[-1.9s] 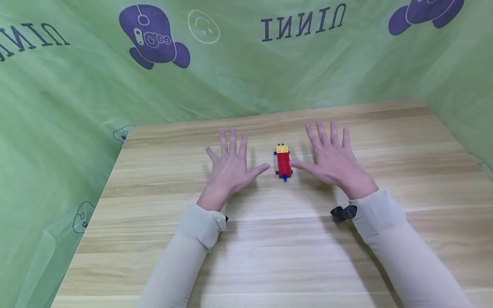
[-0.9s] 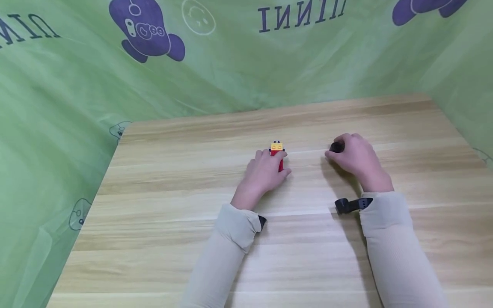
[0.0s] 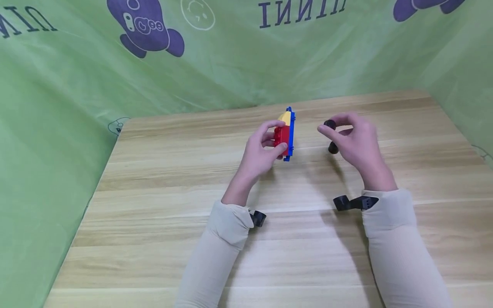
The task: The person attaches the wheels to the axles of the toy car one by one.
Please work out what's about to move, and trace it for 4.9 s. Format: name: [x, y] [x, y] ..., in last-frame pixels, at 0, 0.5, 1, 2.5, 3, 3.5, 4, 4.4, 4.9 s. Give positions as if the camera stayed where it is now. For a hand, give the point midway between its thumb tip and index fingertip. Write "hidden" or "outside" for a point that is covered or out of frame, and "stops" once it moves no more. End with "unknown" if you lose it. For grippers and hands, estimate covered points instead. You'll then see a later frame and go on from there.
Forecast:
red, yellow and blue toy car: [285, 135] [295, 140] [298, 145] [295, 144] stops
black toy wheel: [330, 126] [311, 126] [308, 129] [302, 129] [303, 130] [302, 131] [302, 130] stops
left hand: [287, 134] [295, 137] [298, 141] [295, 141] [295, 142] [296, 143] [294, 142] stops
right hand: [325, 124] [308, 125] [304, 127] [301, 127] [301, 128] [300, 129] [309, 123] [330, 121] [337, 140]

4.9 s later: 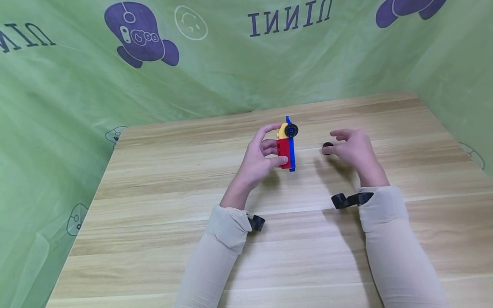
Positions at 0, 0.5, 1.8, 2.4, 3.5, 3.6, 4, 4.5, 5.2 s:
red, yellow and blue toy car: [286, 145] [286, 145] [282, 144] [280, 143] [278, 141] stops
black toy wheel: [291, 130] [292, 130] [285, 129] [283, 127] [282, 126] [281, 126] [280, 125] stops
black toy wheel: [327, 147] [328, 147] [326, 136] [301, 143] [289, 155] stops
left hand: [285, 141] [285, 142] [280, 141] [278, 140] [277, 139] [277, 139] [276, 138] [274, 134] [273, 132]
right hand: [328, 141] [328, 145] [326, 136] [300, 143] [289, 156] [289, 156] [287, 156] [285, 151] [284, 150]

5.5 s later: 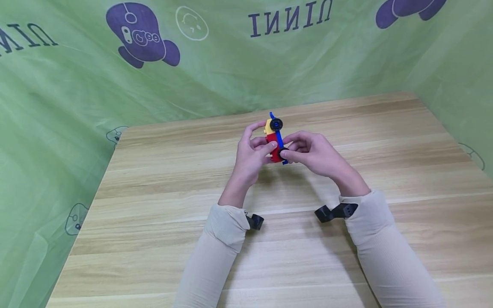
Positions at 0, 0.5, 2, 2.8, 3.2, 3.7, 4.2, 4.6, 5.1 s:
red, yellow and blue toy car: [274, 139] [274, 139] [275, 141] [278, 142] [282, 144] [284, 144] [282, 141] [282, 144] [286, 148]
black toy wheel: [276, 124] [275, 125] [278, 126] [276, 129] [270, 132] [268, 132] [265, 129] [266, 134] [272, 137]
black toy wheel: [284, 154] [283, 155] [284, 156] [283, 158] [277, 162] [274, 163] [274, 159] [274, 161] [279, 164]
left hand: [273, 131] [272, 131] [273, 133] [280, 135] [284, 137] [283, 135] [282, 135] [283, 137] [288, 143]
right hand: [283, 149] [281, 150] [283, 152] [283, 158] [295, 144] [302, 137] [327, 140] [330, 149] [329, 148]

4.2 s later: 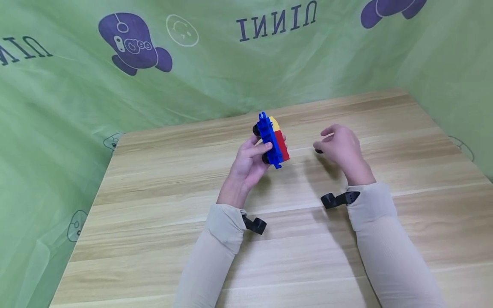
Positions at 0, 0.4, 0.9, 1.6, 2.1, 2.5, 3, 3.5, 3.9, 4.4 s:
red, yellow and blue toy car: [273, 141] [274, 143] [278, 148] [282, 148] stops
black toy wheel: [257, 130] [258, 135] [264, 137] [273, 132] [274, 133] [274, 133] [274, 134] hidden hidden hidden
black toy wheel: [266, 158] [266, 160] [271, 163] [275, 161] [277, 162] stops
black toy wheel: [319, 149] [319, 149] [319, 147] [308, 128] [289, 126] [282, 131] [280, 133] stops
left hand: [273, 134] [274, 137] [280, 142] [281, 142] [282, 142] [284, 143] stops
right hand: [319, 138] [322, 147] [321, 146] [308, 128] [291, 126] [285, 132] [283, 133] [283, 135] [282, 134] [286, 129]

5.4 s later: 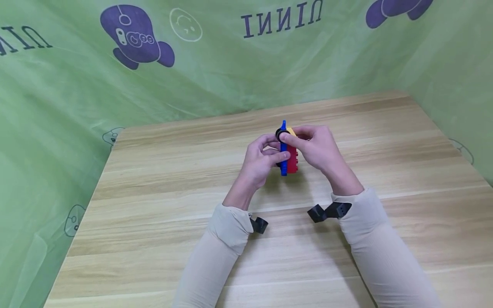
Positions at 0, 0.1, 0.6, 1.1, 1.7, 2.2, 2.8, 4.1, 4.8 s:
red, yellow and blue toy car: [288, 150] [288, 150] [288, 147] [284, 144] [282, 142] [280, 141] stops
black toy wheel: [282, 135] [282, 135] [281, 133] [278, 131] [275, 128] [272, 127] [269, 125] stops
black toy wheel: [320, 149] [320, 149] [320, 149] [320, 149] [320, 147] [307, 143] [292, 145] [278, 153] [278, 156]
left hand: [289, 146] [288, 146] [286, 142] [281, 138] [279, 136] [278, 135] [276, 134] stops
right hand: [284, 135] [284, 134] [289, 129] [323, 140] [321, 147] [308, 144] [291, 145] [281, 151] [283, 150]

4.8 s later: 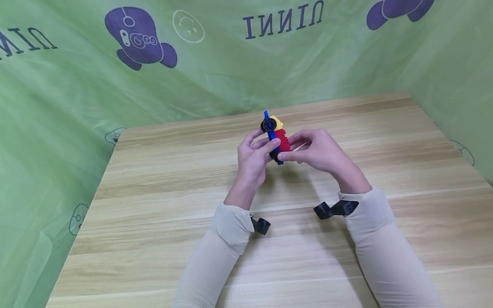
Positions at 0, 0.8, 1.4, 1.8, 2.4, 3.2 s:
red, yellow and blue toy car: [278, 139] [277, 145] [282, 145] [280, 146] [289, 149] [291, 153]
black toy wheel: [270, 124] [272, 131] [276, 129] [270, 132] [278, 138] [283, 145]
black toy wheel: [279, 156] [276, 160] [280, 159] [277, 158] [283, 160] [287, 165]
left hand: [275, 133] [275, 139] [280, 139] [276, 140] [260, 133] [265, 139]
right hand: [284, 150] [280, 158] [286, 157] [286, 155] [294, 157] [295, 160]

